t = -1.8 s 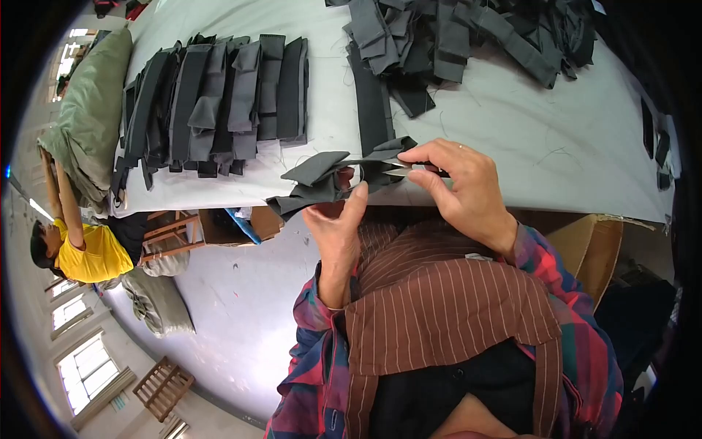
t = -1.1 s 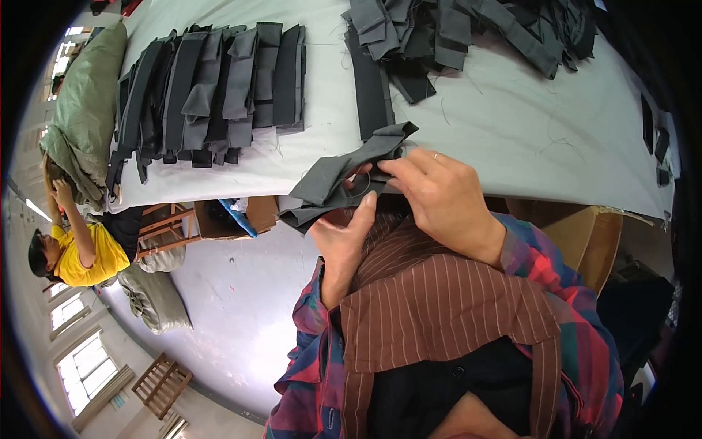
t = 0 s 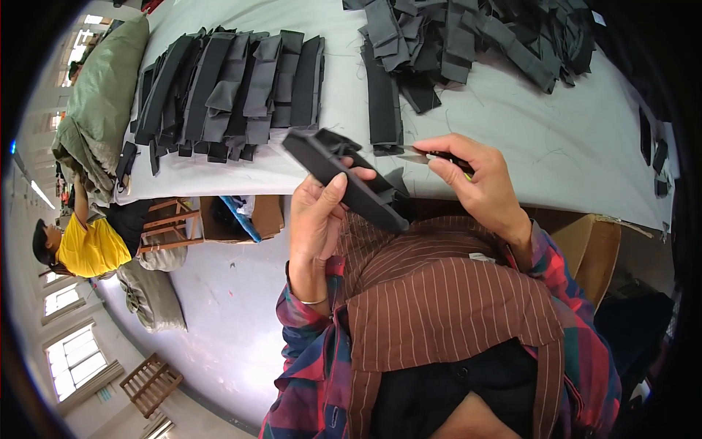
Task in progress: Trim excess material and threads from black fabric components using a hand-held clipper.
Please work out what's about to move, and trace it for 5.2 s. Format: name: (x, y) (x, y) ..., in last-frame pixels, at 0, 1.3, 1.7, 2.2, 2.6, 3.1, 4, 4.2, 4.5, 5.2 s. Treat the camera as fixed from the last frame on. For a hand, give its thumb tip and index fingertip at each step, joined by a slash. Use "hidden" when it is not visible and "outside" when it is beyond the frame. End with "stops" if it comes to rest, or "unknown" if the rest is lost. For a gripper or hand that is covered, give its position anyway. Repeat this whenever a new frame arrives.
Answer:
dark gray sewn fabric strip: (349, 181) (386, 208) (377, 210) (383, 214) (387, 218) (387, 219) (383, 220) (386, 221) (384, 221) (384, 215)
black thread snips with neon ribbon: (437, 158) (402, 138) (430, 136) (414, 198) (406, 202) (408, 200) (416, 199) (422, 203) (423, 200) (408, 205)
left hand: (343, 177)/(347, 163) (387, 195)/(367, 145) (374, 195)/(386, 185) (384, 211)/(370, 174) (389, 219)/(377, 176) (388, 222)/(379, 180) (372, 222)/(385, 186) (377, 223)/(388, 187) (375, 226)/(389, 186) (379, 221)/(386, 179)
right hand: (434, 162)/(424, 146) (403, 141)/(405, 134) (424, 140)/(420, 129) (411, 202)/(408, 195) (402, 203)/(402, 196) (404, 203)/(402, 196) (419, 198)/(412, 191) (413, 214)/(406, 209) (420, 206)/(413, 197) (407, 210)/(411, 202)

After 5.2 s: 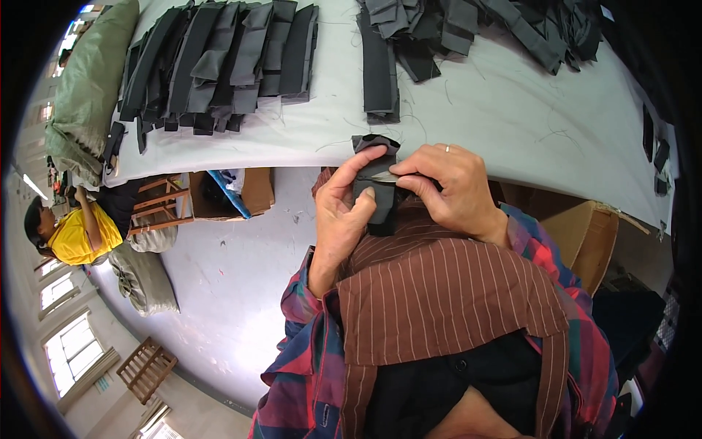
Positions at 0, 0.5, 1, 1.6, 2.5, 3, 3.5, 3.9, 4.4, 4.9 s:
dark gray sewn fabric strip: (377, 187) (379, 188) (382, 191) (367, 185) (366, 179) (374, 180) (380, 169) (372, 172) (366, 169) (366, 169)
black thread snips with neon ribbon: (404, 177) (400, 175) (402, 179) (421, 172) (421, 166) (474, 116) (409, 132) (431, 111) (405, 143) (414, 134)
left hand: (372, 193)/(380, 149) (374, 198)/(382, 154) (376, 197)/(386, 155) (357, 189)/(371, 156) (350, 184)/(360, 136) (361, 183)/(377, 153) (366, 166)/(371, 148) (353, 145)/(361, 165) (344, 147)/(361, 150) (348, 144)/(358, 162)
right hand: (402, 181)/(406, 174) (407, 177)/(408, 168) (404, 183)/(405, 174) (423, 172)/(415, 162) (404, 178)/(404, 157) (455, 125)/(455, 112) (402, 141)/(398, 137) (434, 121)/(411, 101) (408, 152)/(400, 132) (414, 139)/(409, 125)

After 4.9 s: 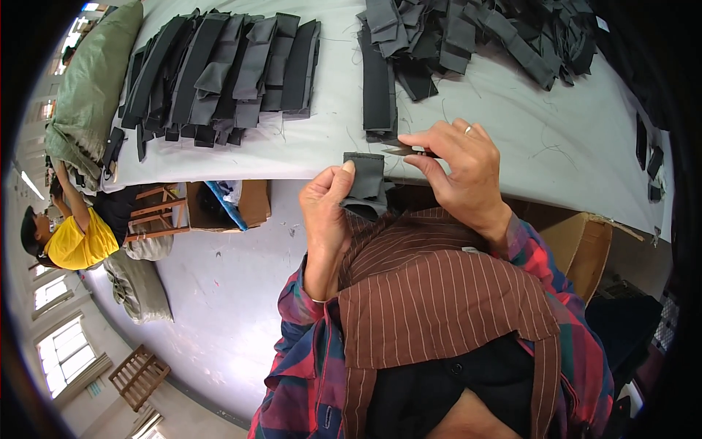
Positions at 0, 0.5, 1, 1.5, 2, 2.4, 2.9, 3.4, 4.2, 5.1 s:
dark gray sewn fabric strip: (365, 185) (374, 186) (372, 164) (364, 159) (364, 161) (360, 168) (361, 171) (368, 158) stops
black thread snips with neon ribbon: (412, 153) (394, 164) (433, 133) (409, 178) (409, 177) (432, 172) (443, 165) (417, 199) (424, 157) (422, 161)
left hand: (348, 161)/(357, 179) (357, 164)/(362, 185) (376, 189)/(373, 183) (375, 179)/(356, 173) (377, 184)/(357, 176) (364, 184)/(342, 181) (364, 187)/(342, 180) (358, 176)/(344, 164) (376, 193)/(363, 166) (378, 194)/(365, 168)
right hand: (412, 158)/(408, 144) (397, 168)/(396, 156) (422, 138)/(414, 122) (404, 186)/(406, 174) (400, 189)/(403, 177) (417, 182)/(413, 170) (419, 173)/(421, 161) (407, 207)/(403, 199) (411, 165)/(412, 150) (413, 164)/(415, 153)

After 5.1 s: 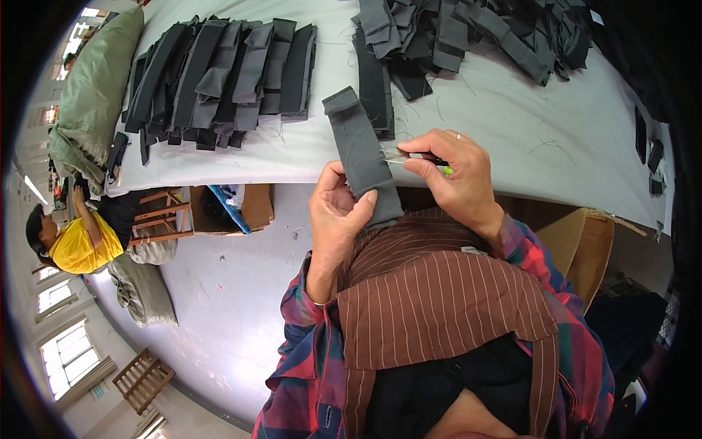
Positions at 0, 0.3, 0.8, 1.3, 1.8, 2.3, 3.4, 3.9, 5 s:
dark gray sewn fabric strip: (363, 157) (364, 156) (375, 148) (362, 137) (362, 146) (363, 150) (370, 189) (370, 183) (386, 165)
black thread snips with neon ribbon: (417, 158) (416, 157) (394, 170) (395, 168) (393, 185) (455, 126) (462, 100) (445, 116) (430, 110)
left hand: (374, 193)/(361, 167) (379, 193)/(366, 166) (380, 196)/(377, 172) (372, 188)/(368, 165) (376, 189)/(364, 159) (374, 198)/(366, 169) (337, 247)/(346, 209) (325, 238)/(339, 212) (339, 206)/(355, 191)
right hand: (408, 162)/(409, 151) (406, 163)/(410, 153) (389, 177)/(397, 166) (384, 172)/(394, 163) (398, 177)/(389, 170) (427, 122)/(432, 122) (437, 102)/(434, 111) (430, 121)/(425, 104) (425, 113)/(419, 95)

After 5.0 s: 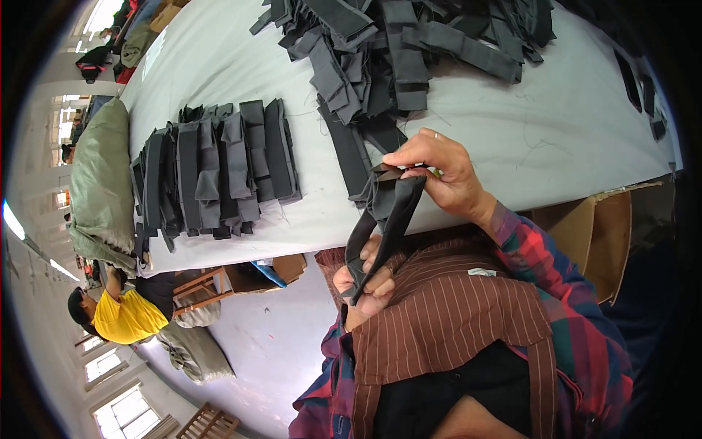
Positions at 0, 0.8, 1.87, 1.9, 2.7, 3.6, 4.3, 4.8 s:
dark gray sewn fabric strip: (382, 225) (358, 202) (347, 202) (346, 203) (377, 220) (391, 228) (351, 181) (377, 181)
black thread snips with neon ribbon: (404, 170) (422, 156) (400, 168) (406, 161) (401, 148) (404, 171) (416, 171) (408, 155)
left hand: (348, 275)/(360, 255) (327, 260)/(334, 238) (354, 247)/(344, 217) (352, 249)/(343, 220) (346, 270)/(356, 259) (356, 275)/(368, 264) (366, 239)/(364, 217) (380, 215)/(328, 174)
right hand: (401, 172)/(388, 161) (415, 161)/(408, 145) (384, 183)/(382, 160) (387, 175)/(385, 150) (394, 157)/(380, 143) (403, 178)/(386, 167) (388, 188)/(382, 153) (383, 187)/(385, 141)

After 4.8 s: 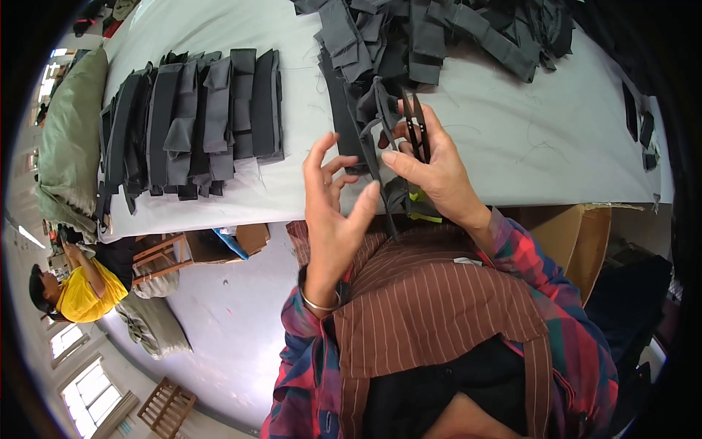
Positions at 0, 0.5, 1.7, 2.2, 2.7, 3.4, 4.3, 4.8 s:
dark gray sewn fabric strip: (378, 148) (373, 160) (381, 162) (379, 164) (371, 169) (359, 175) stops
black thread snips with neon ribbon: (417, 126) (414, 137) hidden hidden (419, 171) hidden hidden (406, 182)
left hand: (376, 186)/(323, 133) (382, 166)/(362, 138) (394, 175)/(384, 147) (387, 174)/(373, 145) (378, 180)/(359, 152) (384, 203)/(357, 166) (385, 209)/(357, 166) (385, 209)/(356, 172)
right hand: (386, 156)/(392, 108) (392, 155)/(389, 115) (434, 173)/(423, 163) (432, 174)/(426, 171) (425, 181)/(418, 162) (404, 199)/(393, 182) (402, 197)/(401, 188) (417, 200)/(413, 189)

